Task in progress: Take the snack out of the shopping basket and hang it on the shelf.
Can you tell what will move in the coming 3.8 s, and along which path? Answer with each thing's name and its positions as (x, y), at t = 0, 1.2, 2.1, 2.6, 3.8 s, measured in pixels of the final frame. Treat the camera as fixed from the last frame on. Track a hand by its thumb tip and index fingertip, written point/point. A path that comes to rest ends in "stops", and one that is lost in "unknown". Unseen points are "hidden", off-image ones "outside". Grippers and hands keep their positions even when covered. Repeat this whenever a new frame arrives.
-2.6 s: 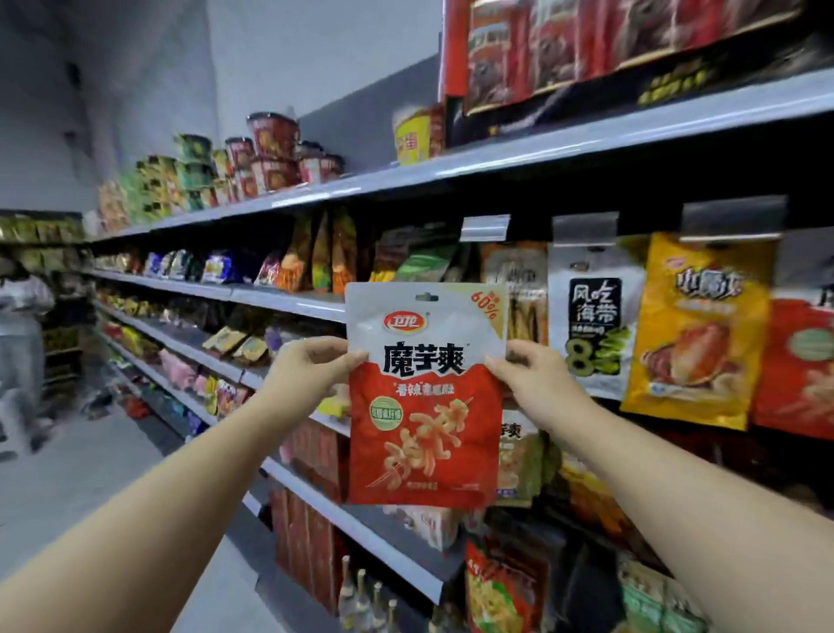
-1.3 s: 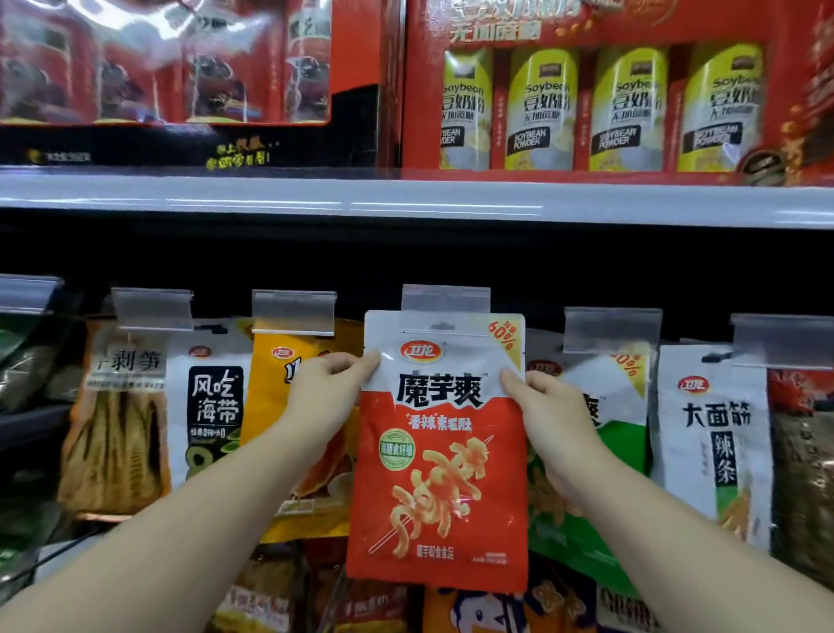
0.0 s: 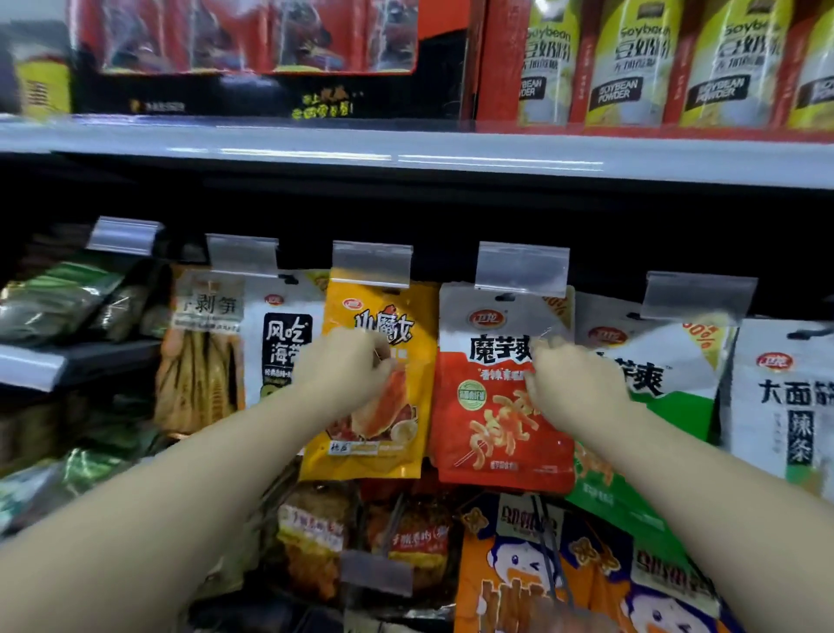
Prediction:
right hand: (528, 367)/(534, 338) outside outside outside outside

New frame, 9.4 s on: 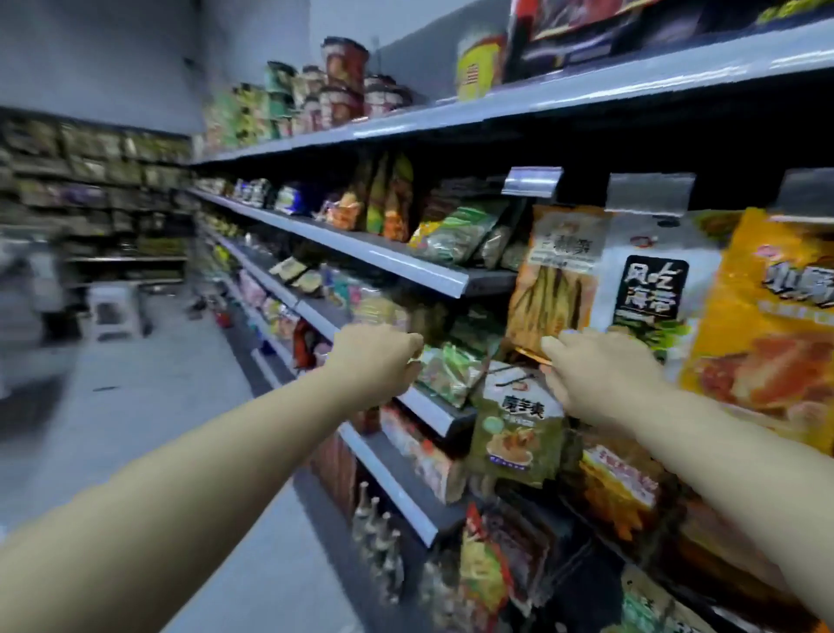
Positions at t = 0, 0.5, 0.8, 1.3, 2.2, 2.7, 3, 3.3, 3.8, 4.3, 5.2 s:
red and white konjac snack bag: hidden outside outside outside outside outside outside outside (236, 453) (637, 410) outside
left hand: (424, 353)/(413, 348) (105, 540)/(91, 538) outside outside outside outside outside outside (187, 409)/(195, 422) (573, 332)/(574, 347) outside
right hand: (534, 356)/(542, 346) (250, 483)/(258, 471) outside/(230, 627) outside outside outside outside outside (281, 413)/(295, 449) (718, 364)/(722, 419) outside

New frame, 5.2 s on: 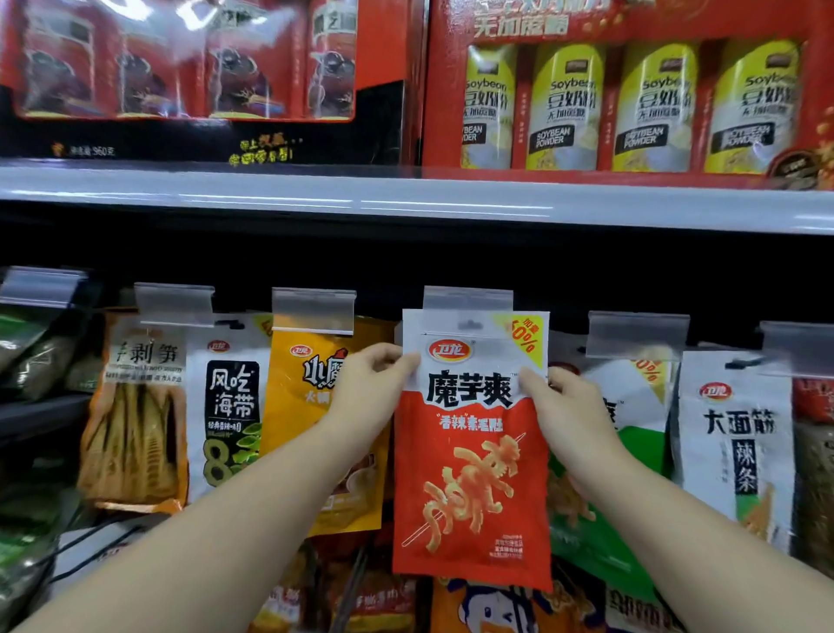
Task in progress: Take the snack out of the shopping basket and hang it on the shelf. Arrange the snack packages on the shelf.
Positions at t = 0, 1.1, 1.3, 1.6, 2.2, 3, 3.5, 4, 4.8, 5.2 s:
red and white konjac snack bag: (473, 448) (462, 437) (461, 428) (472, 433) (453, 425) stops
white seaweed snack bag: (229, 407) (229, 407) (229, 407) (229, 407) (229, 407) (241, 413) (242, 414) (249, 414) (235, 407) (221, 408)
left hand: (415, 349)/(420, 360) (406, 346)/(403, 355) (409, 341)/(402, 351) (406, 381)/(402, 379) (130, 436)/(132, 443) (197, 336)/(174, 322) (188, 345)/(173, 351) (203, 428)/(207, 416) (200, 415)/(164, 436) (250, 391)/(243, 395)
right hand: (517, 368)/(533, 399) (505, 357)/(516, 392) (501, 355)/(504, 379) (504, 373)/(534, 372) (298, 473)/(300, 443) (257, 348)/(277, 324) (278, 351)/(293, 336) (294, 523)/(284, 481) (294, 521)/(279, 475) (344, 461)/(353, 443)

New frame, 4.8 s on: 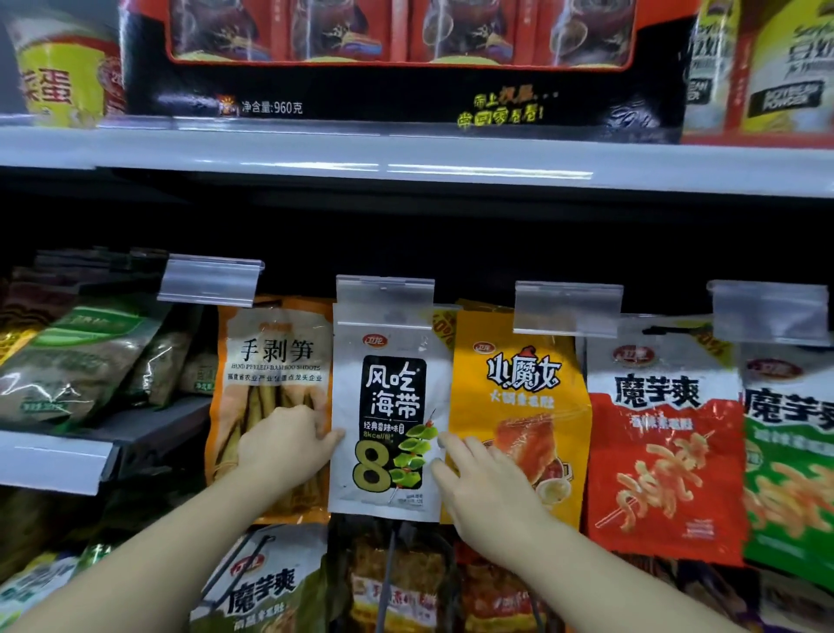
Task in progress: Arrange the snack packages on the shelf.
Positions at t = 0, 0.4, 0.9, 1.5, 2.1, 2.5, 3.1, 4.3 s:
red and white konjac snack bag: (665, 439) (665, 439) (665, 439) (665, 439) (665, 439) (665, 439) (665, 439) (626, 417)
yellow snack bag: (521, 418) (521, 418) (515, 436) (513, 431) (512, 414) (510, 415) (503, 418) (503, 418)
left hand: (343, 421)/(312, 446) (427, 397)/(408, 400) (478, 356)/(451, 347) (446, 350)/(434, 354) (456, 428)/(441, 425) (457, 429)/(433, 443) (485, 492)/(472, 474) (572, 432)/(558, 433)
right hand: (475, 538)/(449, 487) (538, 474)/(548, 454) (570, 373)/(584, 377) (575, 364)/(582, 372) (564, 411)/(574, 412) (575, 424)/(582, 414) (696, 506)/(700, 474) (681, 444)/(677, 448)

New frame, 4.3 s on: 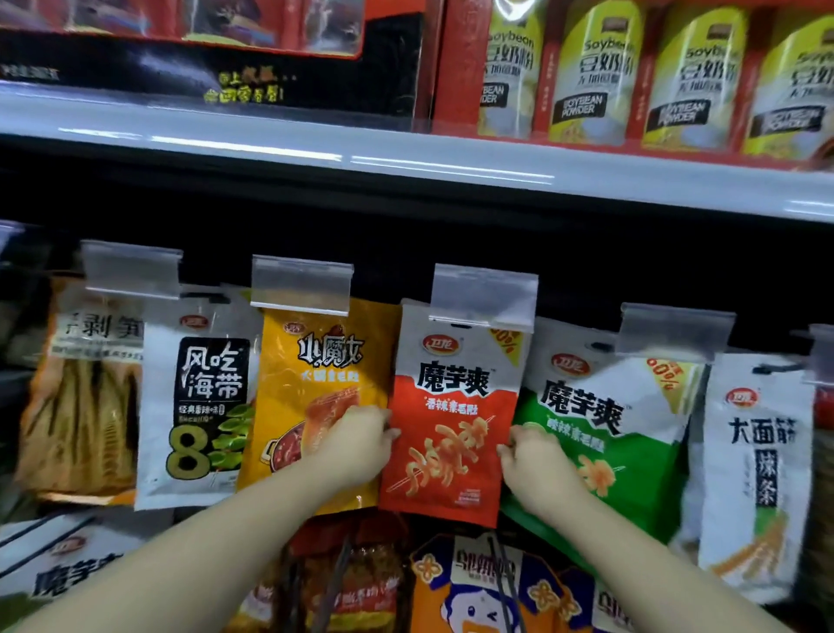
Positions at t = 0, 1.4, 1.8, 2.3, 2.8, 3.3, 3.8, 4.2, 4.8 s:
green and white konjac snack bag: (606, 437) (593, 458) (600, 449) (618, 467) (585, 448) (576, 443) (578, 447) (586, 449) (578, 452)
left hand: (396, 424)/(389, 426) (534, 480)/(520, 457) (548, 446)/(535, 419) (556, 421)/(542, 413) (544, 405)/(532, 406) (524, 398)/(506, 422) (523, 450)/(497, 436) (530, 459)/(505, 457) (562, 482)/(530, 467)
right hand: (498, 441)/(500, 446) (656, 478)/(692, 472) (644, 456)/(635, 449) (669, 464)/(652, 452) (638, 448)/(639, 458) (633, 442)/(641, 449) (638, 480)/(663, 492) (642, 493)/(654, 497) (764, 547)/(796, 540)

